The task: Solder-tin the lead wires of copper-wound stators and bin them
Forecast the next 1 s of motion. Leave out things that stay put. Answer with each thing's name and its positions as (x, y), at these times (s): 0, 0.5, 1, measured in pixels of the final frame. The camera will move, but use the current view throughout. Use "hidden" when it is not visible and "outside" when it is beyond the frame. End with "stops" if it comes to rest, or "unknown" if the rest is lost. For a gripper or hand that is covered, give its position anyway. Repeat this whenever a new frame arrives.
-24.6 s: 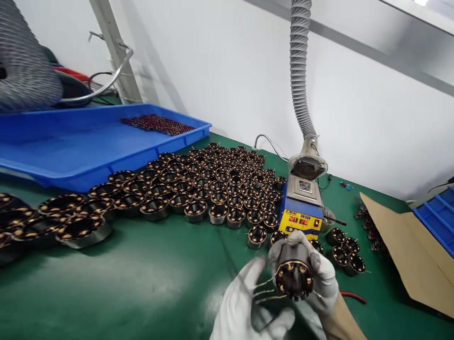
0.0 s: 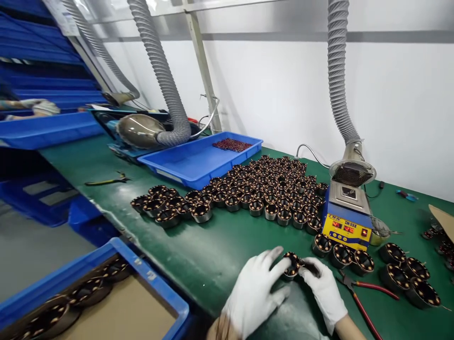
copper-wound stator: (291, 265) (305, 272) (320, 280)

